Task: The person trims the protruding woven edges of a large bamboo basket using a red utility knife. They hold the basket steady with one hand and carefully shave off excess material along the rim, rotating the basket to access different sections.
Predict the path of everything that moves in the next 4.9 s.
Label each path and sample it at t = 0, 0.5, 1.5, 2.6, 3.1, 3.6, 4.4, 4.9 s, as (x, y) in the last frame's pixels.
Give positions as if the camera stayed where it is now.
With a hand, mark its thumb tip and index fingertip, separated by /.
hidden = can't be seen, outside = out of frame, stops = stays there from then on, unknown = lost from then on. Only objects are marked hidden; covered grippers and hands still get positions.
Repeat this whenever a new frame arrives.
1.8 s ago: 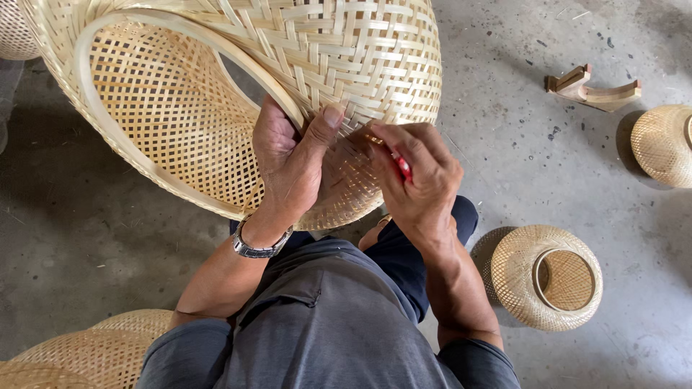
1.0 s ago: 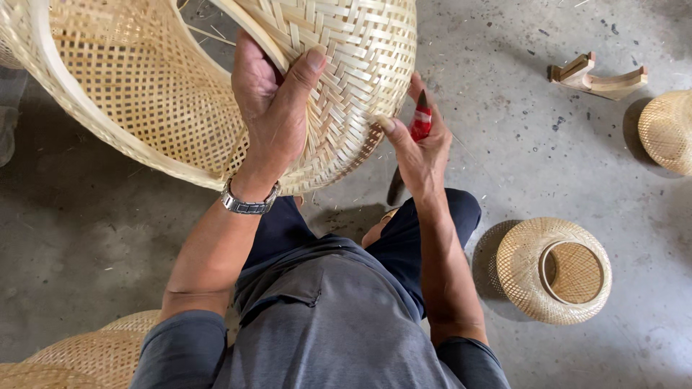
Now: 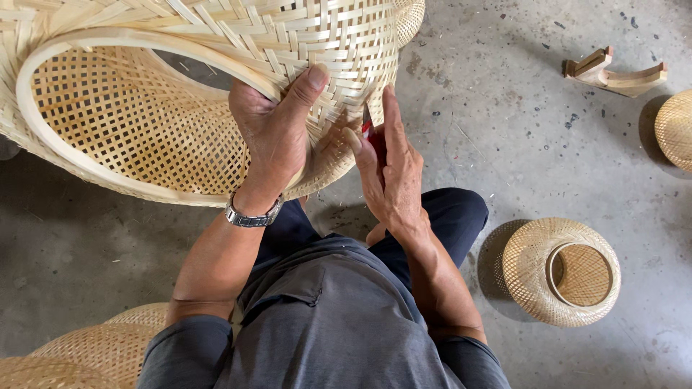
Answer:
large woven bamboo basket: (200, 86) (197, 85) (200, 88) (196, 97) (203, 102) (205, 100) (202, 103) (199, 105)
left hand: (320, 78)/(301, 52) (321, 83)/(306, 62) (325, 84)/(311, 67) (326, 96)/(310, 73) (335, 102)/(313, 78) (333, 107)/(315, 82) (315, 110)/(304, 99) (318, 111)/(307, 96)
right hand: (357, 138)/(392, 88) (352, 132)/(393, 82) (323, 162)/(331, 133) (375, 148)/(384, 132) (374, 146)/(384, 130) (375, 144)/(384, 130) (367, 154)/(377, 132) (367, 148)/(378, 133)

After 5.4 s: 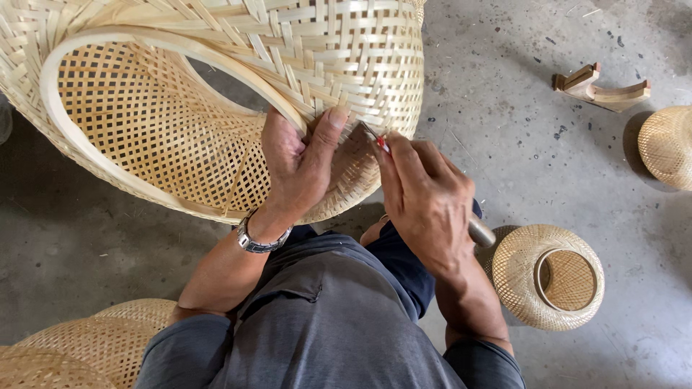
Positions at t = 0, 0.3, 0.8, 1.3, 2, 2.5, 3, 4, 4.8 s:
red utility knife: (383, 144) (382, 144) (384, 140) (381, 143) (398, 139) (413, 160) (408, 151) hidden (385, 141)
left hand: (338, 115)/(327, 100) (343, 118)/(332, 99) (342, 119)/(332, 102) (336, 115)/(329, 111) (332, 94)/(312, 74) (343, 97)/(314, 70) (344, 109)/(312, 76) (331, 92)/(303, 65) (348, 109)/(310, 74)
right hand: (383, 152)/(391, 143) (380, 152)/(389, 140) (378, 148)/(389, 132) (378, 150)/(388, 136) (395, 146)/(400, 129) (386, 142)/(395, 114) (378, 140)/(382, 117) (414, 139)/(403, 122) (383, 151)/(392, 125)

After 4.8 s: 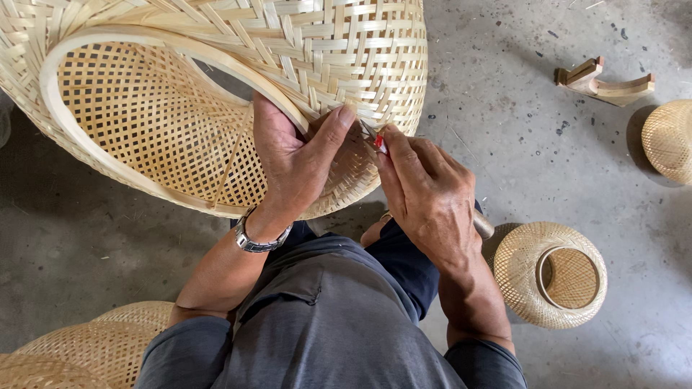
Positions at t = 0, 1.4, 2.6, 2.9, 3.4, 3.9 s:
red utility knife: (381, 144) (407, 173) (412, 152) (403, 142) (391, 141) (393, 140)
left hand: (343, 111)/(304, 76) (340, 120)/(301, 83) (338, 90)/(314, 67) (343, 88)/(315, 59) (352, 111)/(314, 78) (353, 113)/(315, 79)
right hand: (379, 153)/(387, 127) (376, 155)/(389, 126) (388, 140)/(389, 117) (403, 149)/(404, 126) (390, 153)/(399, 130) (391, 150)/(400, 132)

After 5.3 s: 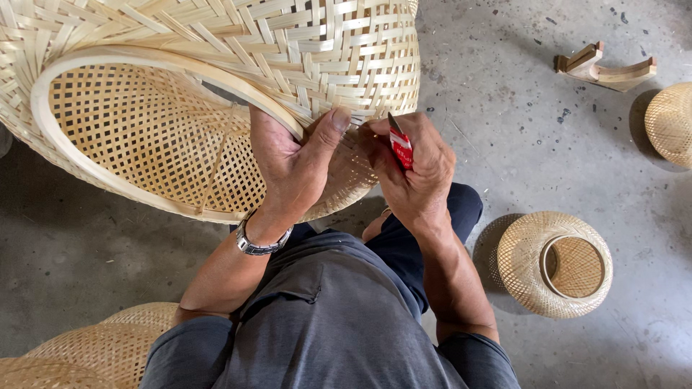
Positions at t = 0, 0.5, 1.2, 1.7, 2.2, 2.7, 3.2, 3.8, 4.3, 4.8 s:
red utility knife: (402, 149) (401, 156) (376, 140) (376, 138) (405, 155) (397, 159) (390, 150) (381, 139) (382, 135) (418, 167)
left hand: (339, 120)/(302, 84) (326, 111)/(299, 86) (333, 117)/(303, 87) (331, 113)/(306, 91) (337, 123)/(306, 91) (319, 115)/(309, 97) (329, 112)/(307, 90) (337, 116)/(315, 92) (335, 115)/(310, 90) (337, 119)/(309, 92)
right hand: (382, 148)/(380, 124) (397, 159)/(399, 141) (372, 152)/(386, 136) (374, 151)/(386, 134) (375, 151)/(381, 124) (371, 147)/(372, 124) (408, 142)/(395, 124) (379, 149)/(389, 138) (378, 141)/(391, 133) (379, 152)/(390, 124)

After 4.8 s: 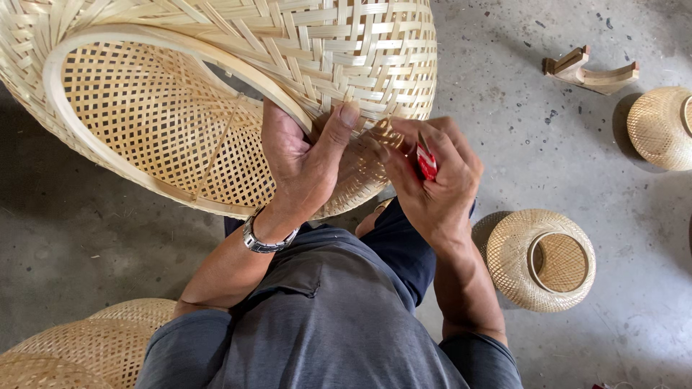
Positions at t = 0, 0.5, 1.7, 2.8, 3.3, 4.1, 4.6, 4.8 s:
large woven bamboo basket: (224, 95) (224, 96) (217, 76) (212, 76) stops
red utility knife: (426, 164) (412, 158) (413, 128) (376, 138) (367, 118) (371, 114) (403, 144) (396, 136)
left hand: (348, 114)/(320, 86) (345, 119)/(315, 87) (320, 74)/(286, 19) (331, 81)/(264, 30) (331, 82)/(288, 47) (340, 93)/(285, 46) stops
right hand: (387, 148)/(400, 120) (382, 140)/(385, 118) (404, 117)/(408, 86) (370, 143)/(380, 113) (368, 127)/(373, 107) (376, 119)/(380, 121) (361, 134)/(375, 107) (363, 129)/(366, 102)

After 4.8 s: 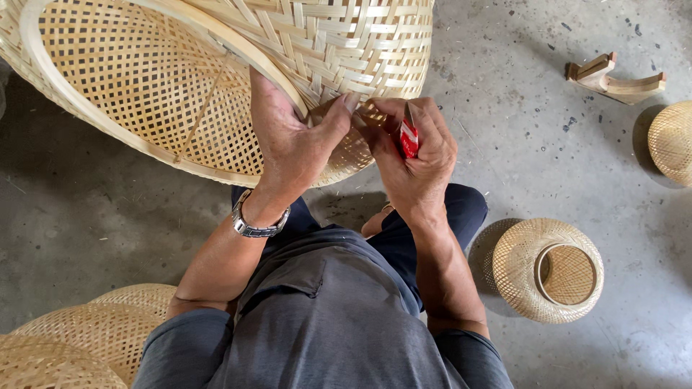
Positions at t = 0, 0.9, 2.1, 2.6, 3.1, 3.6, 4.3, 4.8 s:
large woven bamboo basket: (225, 76) (217, 73) (207, 72) (207, 72) (203, 69) stops
red utility knife: (409, 139) (434, 133) hidden (415, 106) (370, 120) (360, 110) hidden hidden
left hand: (352, 97)/(299, 47) (317, 67)/(278, 19) (329, 68)/(277, 24) (326, 65)/(275, 20) (319, 65)/(259, 15) (320, 70)/(263, 21) (324, 75)/(273, 28) (319, 70)/(266, 20)
right hand: (374, 130)/(379, 103) (405, 120)/(417, 98) (351, 125)/(359, 80) (401, 102)/(418, 66) (360, 128)/(372, 107) (353, 123)/(360, 104) (356, 123)/(356, 84) (349, 130)/(348, 87)

